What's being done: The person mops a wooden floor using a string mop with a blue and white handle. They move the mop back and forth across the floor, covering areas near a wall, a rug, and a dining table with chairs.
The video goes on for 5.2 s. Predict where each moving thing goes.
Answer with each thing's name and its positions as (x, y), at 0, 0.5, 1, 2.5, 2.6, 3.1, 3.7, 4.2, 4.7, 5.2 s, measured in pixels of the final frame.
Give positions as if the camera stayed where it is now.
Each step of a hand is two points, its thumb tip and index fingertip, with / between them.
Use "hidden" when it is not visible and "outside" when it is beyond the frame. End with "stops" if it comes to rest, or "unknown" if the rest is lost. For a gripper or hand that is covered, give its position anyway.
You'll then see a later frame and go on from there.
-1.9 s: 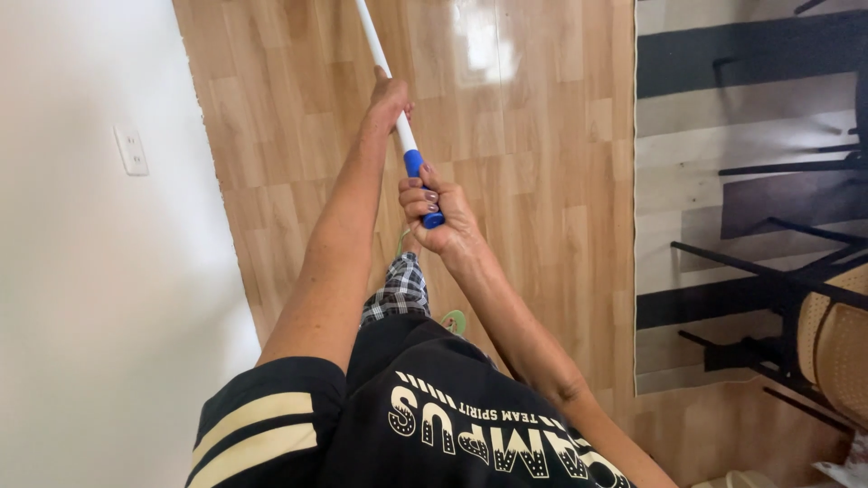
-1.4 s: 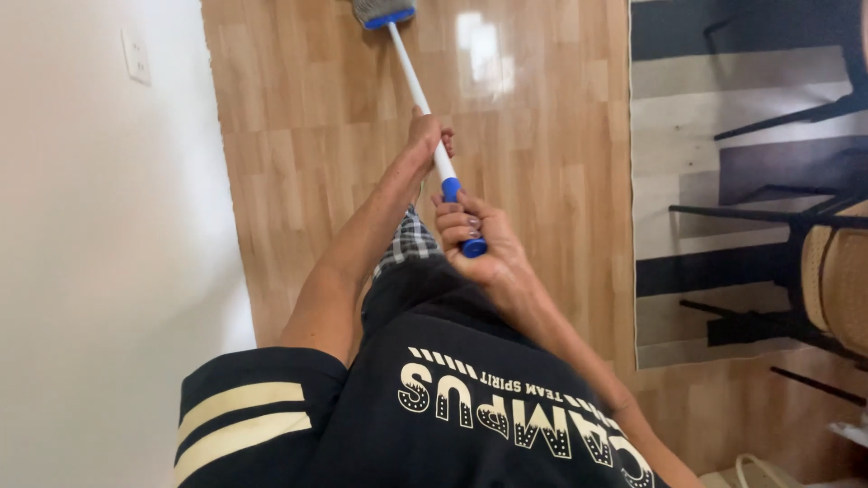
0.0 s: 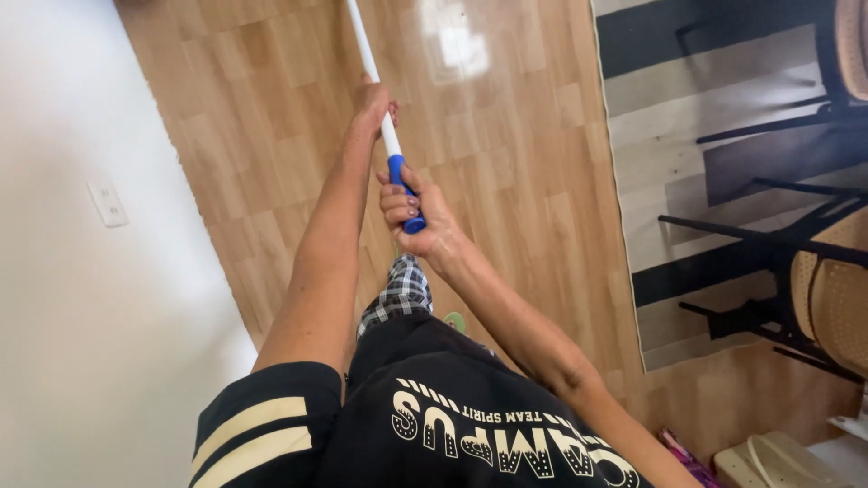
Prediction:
string mop with blue and white handle: (370, 68) (411, 158) (450, 292) (460, 109) (469, 134) (524, 292) (529, 253) (517, 81) (535, 64) (589, 206)
left hand: (374, 92)/(381, 77) (424, 170)/(408, 149) (460, 274)/(449, 254) (464, 128)/(450, 113) (474, 149)/(456, 131) (519, 252)/(527, 255) (520, 233)/(524, 237) (514, 107)/(494, 86) (524, 101)/(511, 82) (573, 206)/(554, 190)
right hand: (399, 165)/(385, 174) (455, 269)/(437, 277) (488, 402)/(487, 422) (503, 220)/(490, 226) (511, 245)/(500, 253) (576, 424)/(579, 428) (572, 374)/(571, 377) (563, 190)/(551, 188) (591, 177)/(570, 179) (648, 316)/(640, 321)

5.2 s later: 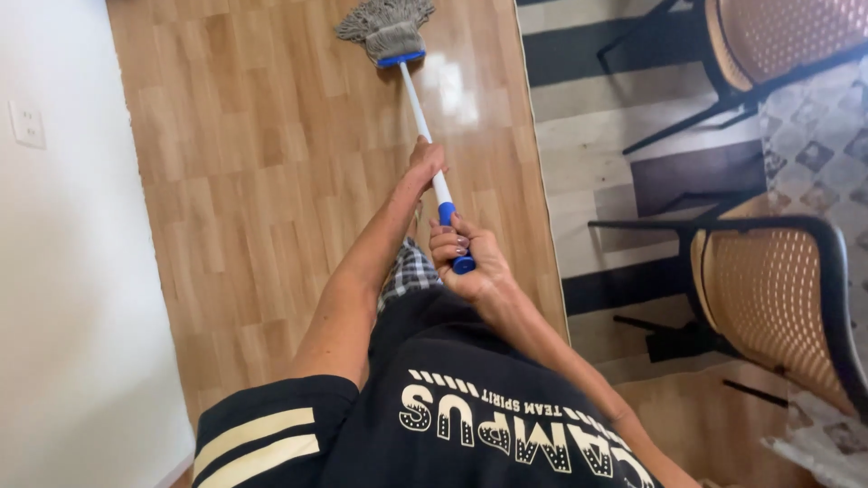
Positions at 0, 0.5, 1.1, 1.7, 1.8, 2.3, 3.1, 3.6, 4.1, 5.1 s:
string mop with blue and white handle: (422, 126) (450, 197) (459, 79) (484, 53) (491, 76) (567, 222) (574, 149) (562, 67) outside outside
left hand: (435, 151)/(426, 141) (471, 205)/(464, 195) (467, 117)/(454, 104) (486, 91)/(470, 80) (491, 111)/(477, 98) (562, 236)/(541, 219) (574, 158)/(558, 153) (586, 94)/(590, 110) (544, 16)/(543, 20) outside
right hand: (448, 215)/(441, 221) (482, 292)/(489, 305) (486, 155)/(479, 161) (527, 135)/(513, 136) (532, 163)/(519, 165) (640, 339)/(621, 339) (634, 213)/(623, 219) (571, 85)/(571, 97) (517, 34)/(518, 35) outside

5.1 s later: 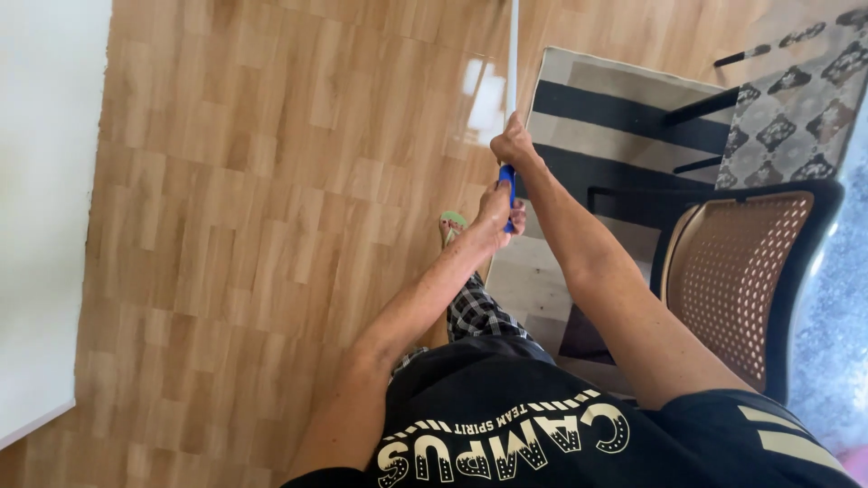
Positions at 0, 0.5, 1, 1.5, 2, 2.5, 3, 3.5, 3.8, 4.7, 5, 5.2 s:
string mop with blue and white handle: (513, 84) (471, 214) (494, 181) (537, 62) (537, 24) (505, 140) (498, 194) (537, 109) (591, 52) outside outside outside
left hand: (505, 180)/(513, 183) (476, 315)/(475, 303) (499, 271)/(498, 257) (545, 124)/(532, 113) (542, 75)/(536, 68) (497, 241)/(481, 221) (488, 304)/(465, 268) (520, 195)/(498, 171) (579, 119)/(565, 97) outside outside outside
right hand: (497, 151)/(509, 127) (466, 233)/(472, 222) (488, 196)/(503, 182) (522, 102)/(524, 92) (534, 62)/(538, 42) (494, 165)/(496, 169) (487, 217)/(488, 208) (511, 139)/(512, 135) (577, 128)/(568, 132) outside outside outside

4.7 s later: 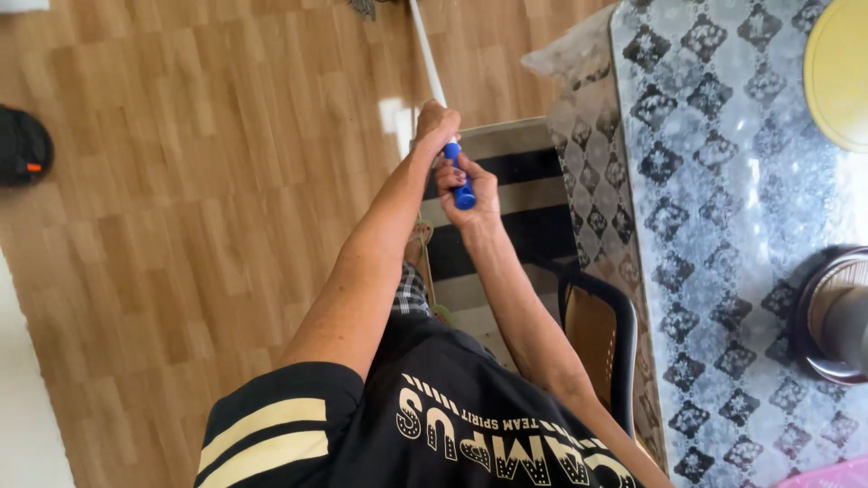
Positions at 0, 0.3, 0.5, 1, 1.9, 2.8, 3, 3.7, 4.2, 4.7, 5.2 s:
string mop with blue and white handle: (435, 84) (428, 64) (427, 87) (474, 233) (460, 36) (512, 214) (517, 195) (509, 25) (485, 132) (493, 217) (470, 90)
left hand: (445, 118)/(449, 119) (437, 101)/(436, 94) (439, 117)/(432, 109) (490, 239)/(470, 222) (458, 78)/(454, 65) (515, 236)/(495, 216) (516, 209)/(496, 197) (511, 52)/(486, 39) (488, 161)/(478, 130) (503, 226)/(489, 203) (487, 116)/(474, 96)
right hand: (457, 154)/(450, 150) (450, 143)/(450, 137) (454, 178)/(452, 177) (538, 364)/(540, 368) (480, 135)/(483, 127) (565, 351)/(566, 365) (578, 322)/(574, 337) (545, 118)/(542, 128) (528, 256)/(526, 266) (575, 354)/(574, 370) (531, 183)/(529, 194)

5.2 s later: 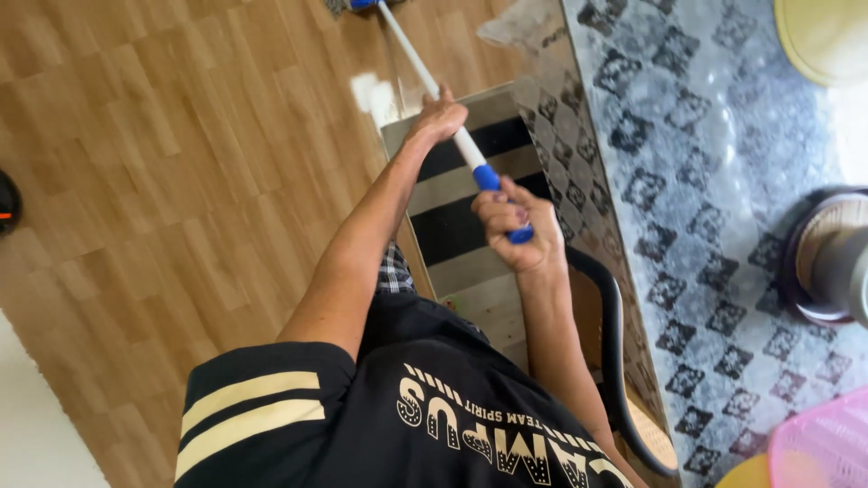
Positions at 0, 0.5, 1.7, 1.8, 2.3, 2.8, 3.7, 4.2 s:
string mop with blue and white handle: (431, 87) outside (386, 208) (378, 184) (294, 20) (275, 18) (277, 26) (274, 36)
left hand: (456, 106)/(440, 84) outside (410, 223)/(410, 200) (407, 203)/(401, 179) (333, 51)/(322, 45) (320, 55)/(320, 56) (329, 57)/(331, 59) (321, 70)/(319, 67)
right hand: (504, 182)/(504, 194) (425, 1)/(416, 7) (481, 355)/(466, 333) (469, 326)/(455, 304) (359, 102)/(358, 110) (328, 120)/(327, 129) (331, 118)/(327, 125) (323, 146)/(316, 156)

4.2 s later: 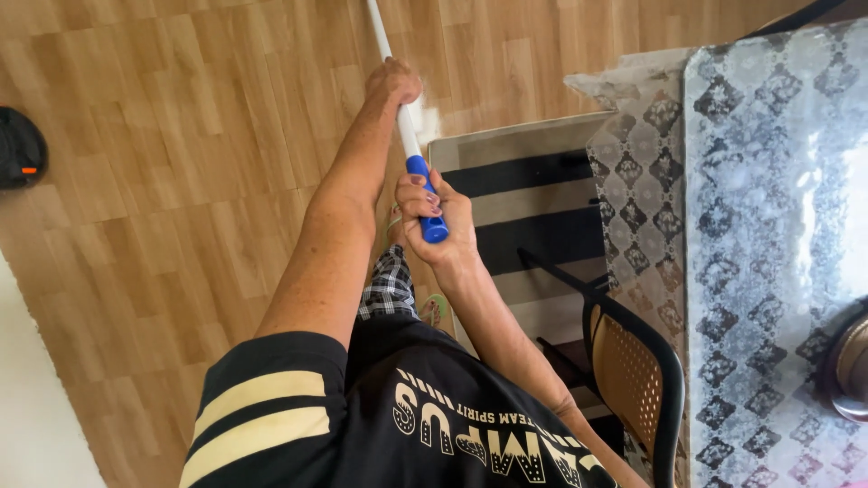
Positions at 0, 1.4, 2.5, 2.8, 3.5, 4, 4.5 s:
string mop with blue and white handle: (385, 52) (376, 12) (405, 139) (366, 35) (364, 110) (383, 273) (354, 169)
left hand: (407, 83)/(402, 78) (399, 50)/(400, 57) (432, 153)/(441, 160) (402, 68)/(408, 80) (400, 133)/(399, 121) (414, 262)/(422, 265) (392, 178)/(400, 178)
right hand: (429, 173)/(425, 183) (427, 118)/(424, 128) (483, 242)/(482, 251) (431, 131)/(433, 141) (409, 235)/(408, 246) (441, 389)/(440, 407) (412, 281)/(411, 295)

